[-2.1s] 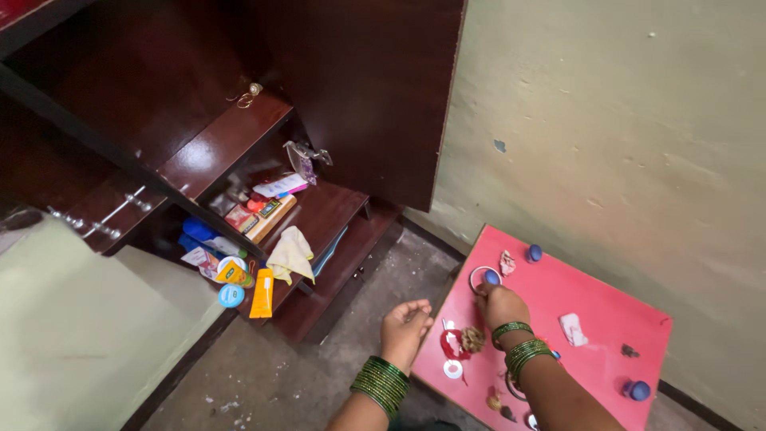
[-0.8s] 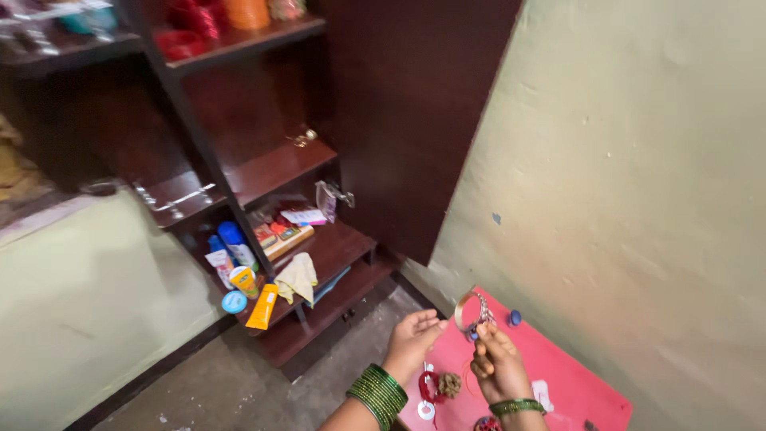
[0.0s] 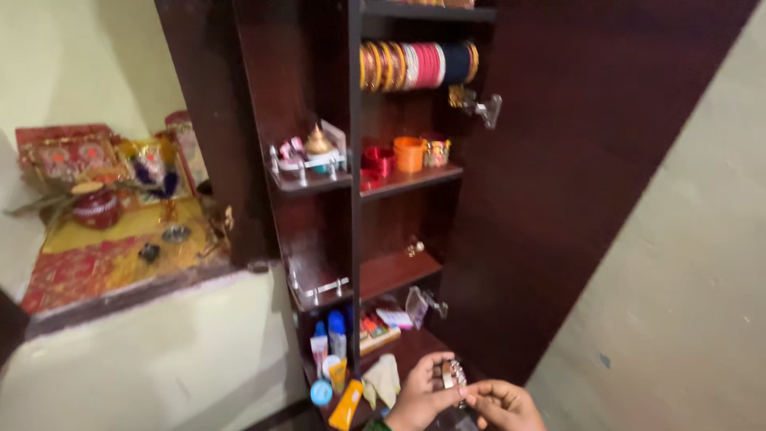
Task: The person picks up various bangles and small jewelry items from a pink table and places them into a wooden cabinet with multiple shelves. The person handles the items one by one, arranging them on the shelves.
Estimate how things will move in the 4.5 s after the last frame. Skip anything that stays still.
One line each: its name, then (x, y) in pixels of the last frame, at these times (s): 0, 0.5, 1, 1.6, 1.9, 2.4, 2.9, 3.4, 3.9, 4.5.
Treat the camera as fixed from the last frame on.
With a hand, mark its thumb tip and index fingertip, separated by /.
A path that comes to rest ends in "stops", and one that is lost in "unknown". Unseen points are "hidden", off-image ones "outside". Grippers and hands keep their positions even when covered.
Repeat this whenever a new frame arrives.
silver patterned bangles: (454, 377) (426, 331) (470, 197) (454, 149) (452, 148) (477, 149) (477, 149) (477, 149) (477, 149) hidden
left hand: (463, 389)/(454, 355) (430, 352)/(425, 321) (440, 334)/(442, 311) (453, 308)/(452, 290) (454, 304)/(453, 289) (458, 314)/(458, 298) (468, 372)/(468, 356) (481, 414)/(478, 401) (496, 416)/(494, 406) outside
right hand: (471, 398)/(466, 393) (448, 348)/(443, 349) (489, 214)/(486, 211) (470, 158)/(468, 156) (469, 157)/(466, 153) (481, 166)/(479, 156) (486, 323)/(487, 318) (523, 420)/(525, 411) outside outside

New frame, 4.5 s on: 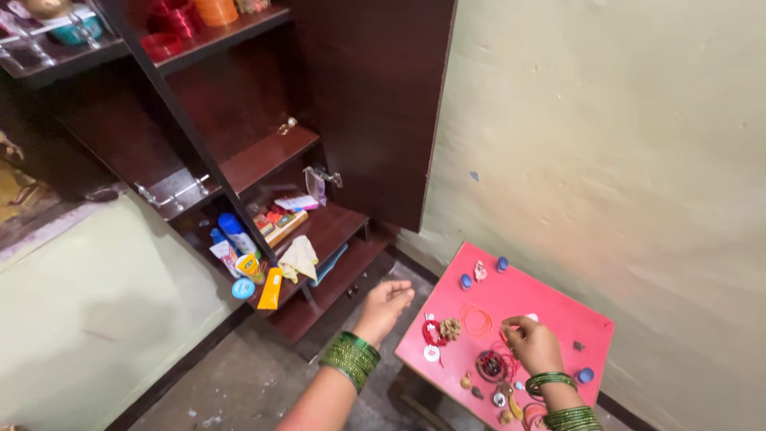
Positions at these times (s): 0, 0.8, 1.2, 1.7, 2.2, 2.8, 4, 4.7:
dark green bangles: (491, 365) (491, 365) (491, 365) (491, 365) (491, 365) (491, 365) (471, 358) (458, 363)
thin red bangles: (505, 358) (505, 358) (505, 358) (492, 343) (486, 356) (499, 339) (522, 368) (522, 368)
left hand: (411, 293)/(410, 286) (409, 297)/(409, 291) (416, 310)/(418, 304) (414, 327)/(414, 321) (413, 338)/(413, 332) (422, 333)/(421, 325) (394, 366)/(395, 360) (437, 364)/(440, 361)
right hand: (505, 329)/(505, 326) (523, 356)/(528, 357) (528, 372)/(532, 363) (503, 348)/(486, 326) (493, 347)/(491, 337) (512, 343)/(517, 321) (484, 367)/(491, 370) (473, 368)/(477, 368)

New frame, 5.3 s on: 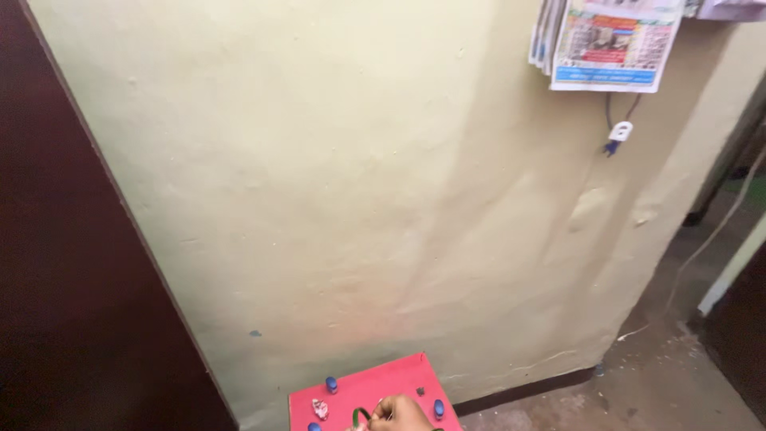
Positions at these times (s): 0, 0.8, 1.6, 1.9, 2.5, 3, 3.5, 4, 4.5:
dark green bangles: (361, 419) outside outside outside outside outside outside outside outside
left hand: (369, 409)/(377, 412) outside/(278, 428) outside outside outside outside outside outside outside
right hand: (374, 421)/(376, 424) (274, 415)/(273, 418) outside outside outside outside outside outside outside

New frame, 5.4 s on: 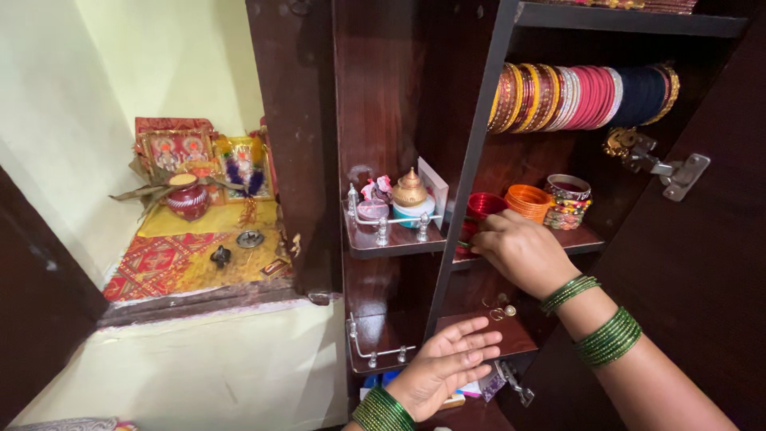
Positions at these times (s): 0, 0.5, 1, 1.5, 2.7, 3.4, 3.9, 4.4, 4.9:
dark green bangles: (467, 247) (466, 245) (468, 247) (471, 252) hidden (481, 253) (494, 234) (507, 215) (504, 223)
left hand: (477, 353)/(484, 322) (468, 354)/(476, 326) (466, 358)/(475, 332) (476, 357)/(486, 337) (467, 371)/(475, 353) (465, 377)/(475, 362) stops
right hand: (482, 253)/(480, 246) (481, 252)/(478, 240) (484, 254)/(482, 237) (487, 257)/(483, 243) (476, 265)/(474, 254) (481, 269)/(484, 261) (491, 254)/(493, 247) (516, 225)/(519, 214) (514, 234)/(509, 225)

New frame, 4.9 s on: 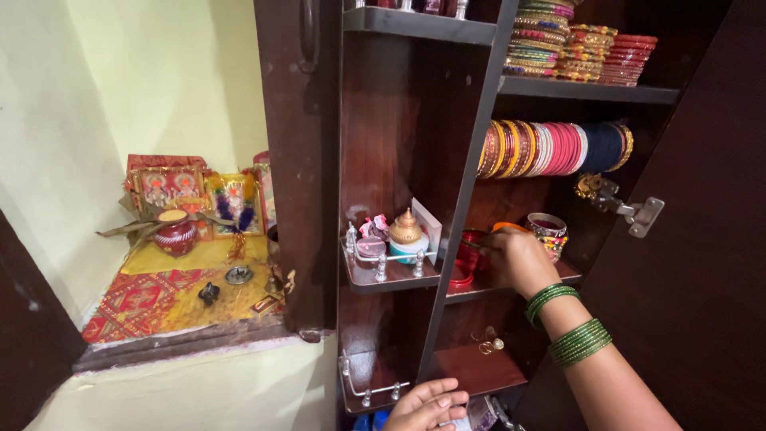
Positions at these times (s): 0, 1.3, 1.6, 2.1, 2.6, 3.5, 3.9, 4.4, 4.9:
dark green bangles: (478, 237) (504, 242) stops
left hand: (445, 398)/(453, 385) (442, 384)/(453, 370) (457, 383)/(471, 370) (481, 417)/(493, 402) outside outside outside outside outside
right hand: (491, 253)/(486, 245) (532, 312)/(521, 302) (538, 362)/(526, 355) outside/(556, 419) outside outside outside outside outside

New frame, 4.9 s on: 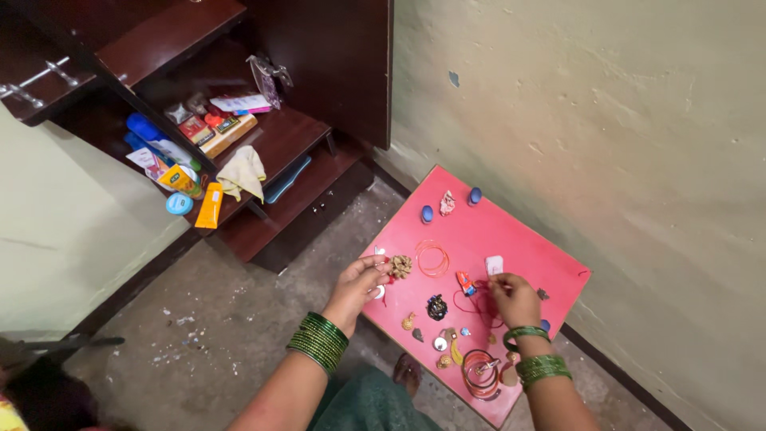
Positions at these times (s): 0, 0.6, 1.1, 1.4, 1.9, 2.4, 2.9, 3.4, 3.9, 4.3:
small red and blue packet: (466, 284) (467, 277) (475, 276) (480, 275) (499, 282) (451, 257) (276, 213) (232, 134) (158, 93) (157, 79)
left hand: (378, 266)/(384, 259) (385, 273)/(387, 267) (380, 272)/(382, 265) (368, 270)/(370, 263) (364, 267)/(367, 257) (336, 256)/(344, 247) (280, 232)/(292, 222) (261, 193)/(272, 186) (273, 186)/(280, 181) (270, 192)/(274, 186)
right hand: (491, 283)/(494, 279) (456, 281)/(469, 277) (481, 263)/(480, 264) (493, 255)/(491, 269) (512, 267)/(521, 265) (492, 244)/(488, 249) (354, 216)/(358, 200) (311, 158)/(315, 147) (237, 135)/(245, 123) (238, 122)/(246, 110)

